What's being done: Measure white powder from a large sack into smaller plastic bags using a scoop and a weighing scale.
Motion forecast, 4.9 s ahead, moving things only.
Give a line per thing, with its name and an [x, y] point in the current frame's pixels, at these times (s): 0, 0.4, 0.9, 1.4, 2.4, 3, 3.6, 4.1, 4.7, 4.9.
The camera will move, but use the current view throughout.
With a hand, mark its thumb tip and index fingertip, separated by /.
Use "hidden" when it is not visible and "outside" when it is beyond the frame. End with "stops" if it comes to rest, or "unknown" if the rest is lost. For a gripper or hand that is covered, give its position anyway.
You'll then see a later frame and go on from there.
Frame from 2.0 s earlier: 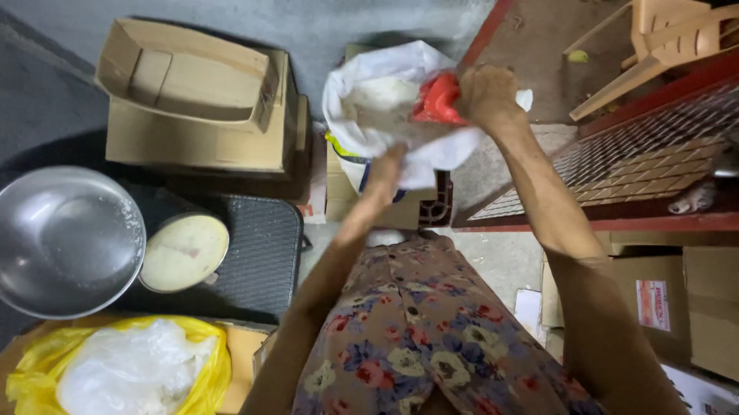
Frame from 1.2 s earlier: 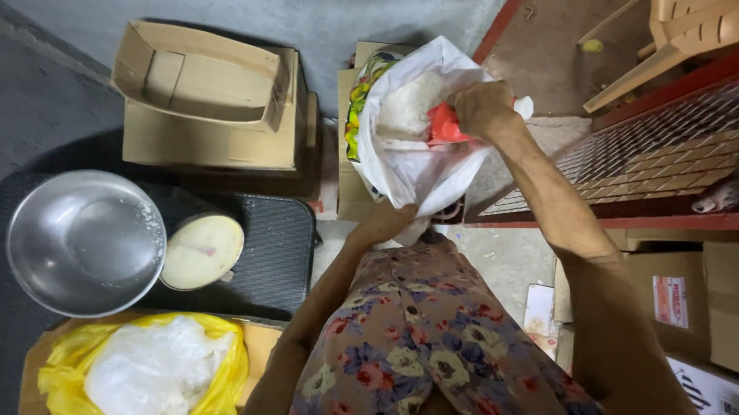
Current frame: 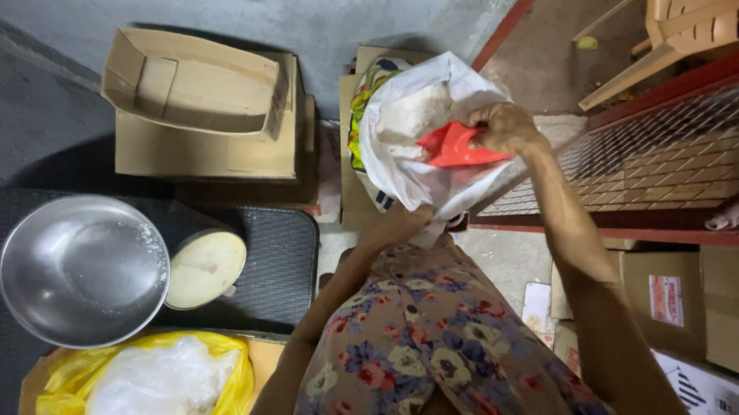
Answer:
red plastic scoop: [460, 145] [432, 141] [422, 136] [415, 135] [438, 135] [439, 169] [455, 177] [505, 198] [464, 193] [469, 182]
small clear plastic bag: [427, 234] [416, 234] [345, 118] [344, 125] [332, 132] [324, 154] [364, 153] [403, 138] [436, 158] [438, 157]
left hand: [431, 210]/[432, 220] [432, 223]/[420, 222] [361, 139]/[353, 127] [357, 134]/[350, 124] [338, 144]/[335, 125] [319, 152]/[290, 124] [350, 143]/[356, 138] [383, 124]/[378, 115] [452, 200]/[462, 183] [411, 177]/[418, 163]
right hand: [470, 152]/[466, 136] [444, 146]/[446, 130] [433, 141]/[434, 115] [422, 137]/[423, 120] [453, 145]/[460, 138] [448, 179]/[456, 166] [479, 189]/[482, 189] [526, 215]/[538, 217] [470, 200]/[476, 203] [484, 191]/[492, 194]

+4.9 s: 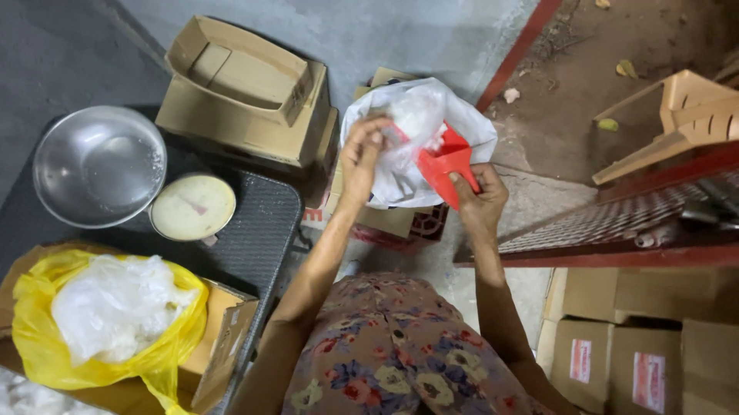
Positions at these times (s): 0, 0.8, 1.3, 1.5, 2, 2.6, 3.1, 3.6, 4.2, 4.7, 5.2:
red plastic scoop: [442, 161] [436, 148] [317, 149] [239, 164] [100, 169] [62, 163] [68, 174] [87, 153] [118, 144] [345, 101] [485, 148]
small clear plastic bag: [412, 124] [411, 121] [288, 131] [206, 149] [106, 173] [109, 177] [113, 180] [125, 174] [124, 165] [146, 158] [146, 158]
left hand: [386, 140]/[393, 127] [412, 177]/[418, 160] [313, 172]/[289, 162] [201, 188]/[196, 181] [49, 194]/[53, 189] [48, 195]/[53, 192] [51, 200]/[51, 192] [69, 191]/[76, 185] [96, 191]/[80, 185] [134, 155]/[78, 154] [402, 148]/[363, 123]
right hand: [455, 173]/[461, 177] [448, 153]/[453, 152] [333, 149]/[338, 146] [249, 154]/[255, 149] [98, 154]/[77, 133] [51, 140]/[39, 141] [58, 148]/[36, 159] [83, 124]/[61, 134] [147, 130]/[124, 115] [385, 109]/[396, 97] [491, 153]/[503, 135]

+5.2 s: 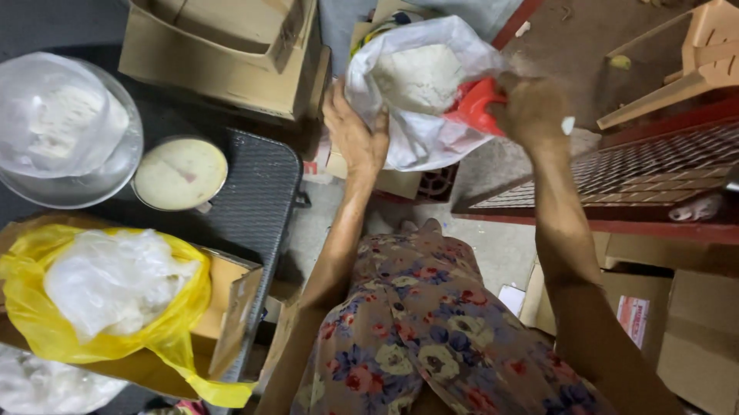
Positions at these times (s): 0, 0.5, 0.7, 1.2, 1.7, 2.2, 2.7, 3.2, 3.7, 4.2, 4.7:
red plastic scoop: [477, 106] [473, 90] [457, 90] [456, 100] [432, 114] [430, 100] [442, 86] [455, 82] [446, 86] [316, 80] [99, 109]
small clear plastic bag: [60, 115] [60, 115] [60, 115] [60, 115] [60, 115] [60, 115] [60, 115] [60, 115] [60, 115] [60, 115] [74, 120]
left hand: [384, 107]/[339, 76] [398, 136]/[359, 116] [394, 138]/[360, 116] [405, 140]/[362, 122] [409, 134]/[384, 107] [401, 135]/[372, 112] [386, 135]/[354, 115] [390, 131]/[360, 115] [380, 128]/[353, 113] [297, 178]/[286, 144] [15, 143]/outside
right hand: [484, 111]/[498, 91] [491, 85]/[481, 77] [475, 94]/[476, 90] [477, 101]/[474, 89] [438, 125]/[445, 114] [442, 106]/[449, 88] [462, 95]/[472, 87] [479, 94]/[488, 90] [471, 97]/[482, 94] [354, 80]/[356, 62] [123, 93]/[105, 66]

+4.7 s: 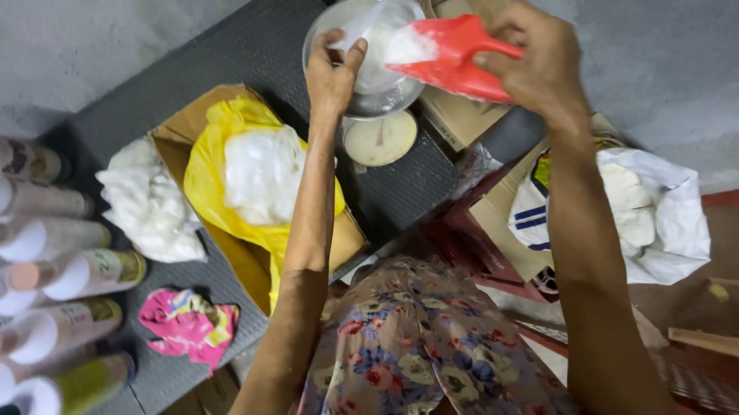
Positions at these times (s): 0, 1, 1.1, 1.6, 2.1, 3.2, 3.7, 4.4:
red plastic scoop: [453, 58] [410, 26] [417, 28] [590, 94] [697, 235] [677, 204] [692, 198] [410, 53]
small clear plastic bag: [375, 48] [369, 58] [372, 59] [389, 60] [389, 60] [389, 60] [389, 60] [360, 50]
left hand: [358, 41]/[335, 29] [339, 29]/[341, 18] [340, 30]/[336, 15] [361, 37]/[324, 9] [535, 171]/[536, 138] [564, 197]/[555, 167] [550, 203]/[551, 176] [337, 91]/[314, 66]
right hand: [481, 57]/[496, 33] [453, 39]/[466, 33] [455, 41]/[474, 35] [611, 112]/[626, 99] [674, 234]/[690, 229] [677, 214]/[687, 209] [685, 222]/[700, 224] [465, 65]/[467, 62]

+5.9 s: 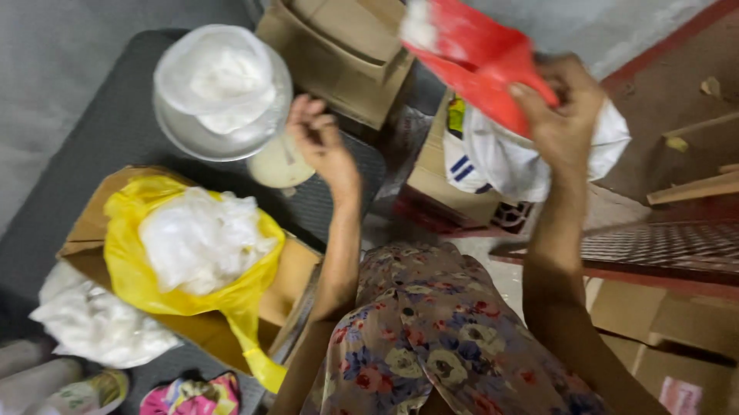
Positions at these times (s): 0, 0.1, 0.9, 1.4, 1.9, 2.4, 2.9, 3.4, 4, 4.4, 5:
red plastic scoop: [479, 60] [541, 85] [600, 163] stops
small clear plastic bag: [219, 77] [219, 77] [219, 77] [219, 77] [219, 77] [259, 71] [240, 53] [230, 69] [260, 68] [280, 80] [283, 94]
left hand: [321, 120]/[294, 102] [382, 118]/[372, 101] [479, 103]/[478, 94] [463, 144]/[460, 119] [314, 126]/[270, 106] [253, 82]/[218, 83] [124, 9]/[128, 13] outside outside [269, 92]/[186, 52] [288, 115]/[254, 101]
right hand: [520, 84]/[533, 80] [572, 109]/[594, 106] [480, 120]/[448, 101] [472, 113]/[463, 102] [364, 79]/[366, 40] [267, 56]/[266, 12] outside unknown

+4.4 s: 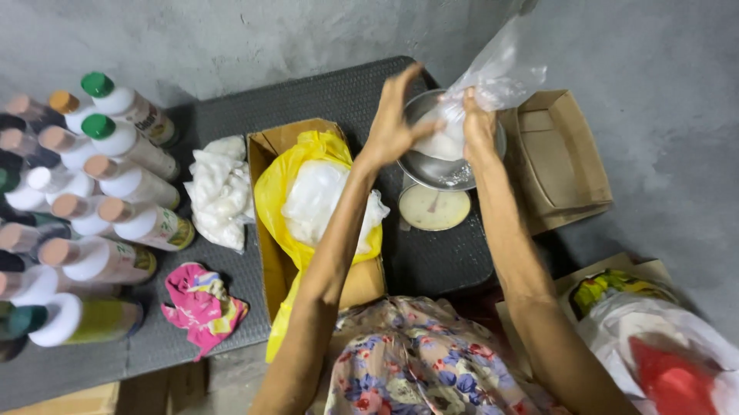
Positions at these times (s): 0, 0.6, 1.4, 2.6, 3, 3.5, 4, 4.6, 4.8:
small clear plastic bag: [453, 124] [448, 134] [455, 154] [457, 155] [438, 159] [437, 157] [495, 130] [422, 151] [414, 154]
left hand: [445, 123]/[423, 64] [440, 147]/[428, 122] [457, 155]/[462, 150] [445, 148]/[449, 148] [449, 152]/[451, 145] [448, 155]/[443, 141] [472, 127]/[481, 119] [404, 145]/[409, 135] [391, 144]/[397, 137]
right hand: [469, 89]/[466, 85] [481, 80]/[474, 73] [463, 67]/[452, 56] [475, 107]/[474, 77] [484, 154]/[480, 157] [526, 133]/[510, 141] [442, 163]/[434, 179] [435, 127]/[430, 127] [428, 138]/[428, 127]

